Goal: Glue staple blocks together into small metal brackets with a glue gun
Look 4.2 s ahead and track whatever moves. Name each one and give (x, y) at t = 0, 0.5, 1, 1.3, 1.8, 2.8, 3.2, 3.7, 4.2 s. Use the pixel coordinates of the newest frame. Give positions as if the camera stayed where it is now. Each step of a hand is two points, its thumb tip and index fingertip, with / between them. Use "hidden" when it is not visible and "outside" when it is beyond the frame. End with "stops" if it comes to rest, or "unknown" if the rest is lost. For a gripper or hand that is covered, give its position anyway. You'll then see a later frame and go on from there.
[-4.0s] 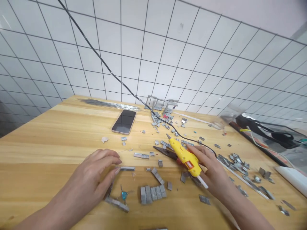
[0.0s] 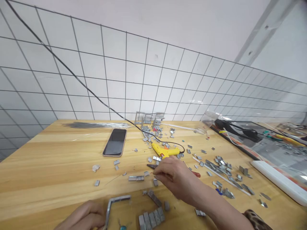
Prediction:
staple block bracket: (108, 212) (108, 212) (108, 212) hidden hidden (108, 223) (109, 223) (118, 207) (114, 202)
small thin staple piece: hidden hidden hidden (138, 213) (141, 225) (157, 187) (154, 193) (135, 205) (127, 194)
right hand: (158, 174)/(157, 180) (136, 155)/(135, 149) (135, 157)/(135, 152) (144, 217)/(140, 217) outside/(148, 228) (159, 186)/(159, 191) (156, 193)/(155, 196) (135, 203)/(137, 207) (129, 194)/(130, 198)

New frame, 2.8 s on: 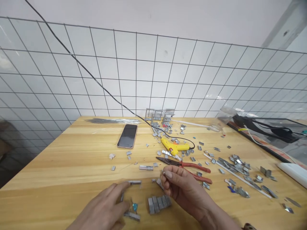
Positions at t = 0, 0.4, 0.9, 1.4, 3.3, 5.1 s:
staple block bracket: (123, 198) (124, 198) (131, 186) (128, 183) (123, 187) (122, 199)
small thin staple piece: (164, 173) (161, 178) (144, 186) (138, 176) (144, 175) (146, 174)
left hand: (118, 215)/(131, 210) (123, 214)/(131, 220) (131, 191)/(129, 193) (128, 191)/(126, 187) (122, 191)/(124, 192) (124, 196)/(126, 202)
right hand: (165, 173)/(166, 177) (162, 177)/(162, 181) (145, 184)/(147, 188) (140, 176)/(141, 180) (144, 175)/(146, 179) (146, 172)/(148, 177)

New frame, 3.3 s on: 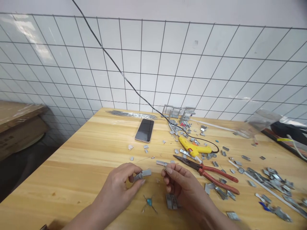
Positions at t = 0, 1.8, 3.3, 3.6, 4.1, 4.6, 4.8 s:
staple block bracket: (141, 175) (141, 186) (129, 189) (134, 183) (137, 179) (141, 182) (142, 181)
left hand: (143, 179)/(144, 180) (146, 184)/(146, 190) (141, 182)/(143, 183) (138, 172)/(136, 174) (134, 183)/(138, 171) (135, 182)/(141, 167) (137, 182)/(142, 168)
right hand: (166, 168)/(166, 172) (167, 166)/(168, 171) (151, 179)/(147, 184) (153, 179)/(149, 184) (150, 171)/(149, 172) (157, 181)/(154, 177) (158, 182)/(154, 179)

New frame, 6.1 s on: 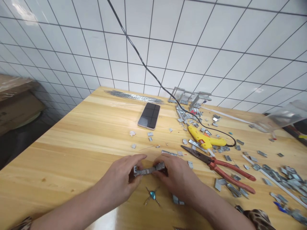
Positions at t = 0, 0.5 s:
right hand: (158, 172)/(155, 171) (176, 171)/(168, 158)

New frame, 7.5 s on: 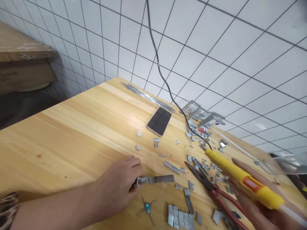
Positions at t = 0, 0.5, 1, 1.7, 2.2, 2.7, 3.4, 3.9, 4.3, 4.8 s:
staple block bracket: (146, 180) (142, 180) (140, 179) (140, 180) (140, 181) (141, 180) stops
L-shaped staple block section: (166, 179) (167, 177) (167, 177) (164, 182) (163, 181) stops

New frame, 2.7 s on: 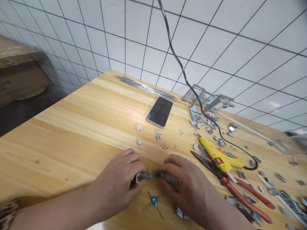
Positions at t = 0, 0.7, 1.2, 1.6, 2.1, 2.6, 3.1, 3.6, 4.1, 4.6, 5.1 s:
right hand: (164, 177)/(163, 183) (164, 176)/(161, 185) (164, 177)/(160, 183) (164, 175)/(152, 166) (167, 179)/(160, 171) (163, 175)/(157, 177) (163, 173)/(157, 177) (162, 176)/(157, 180) (161, 176)/(156, 180) (159, 176)/(156, 181) (156, 175)/(154, 179)

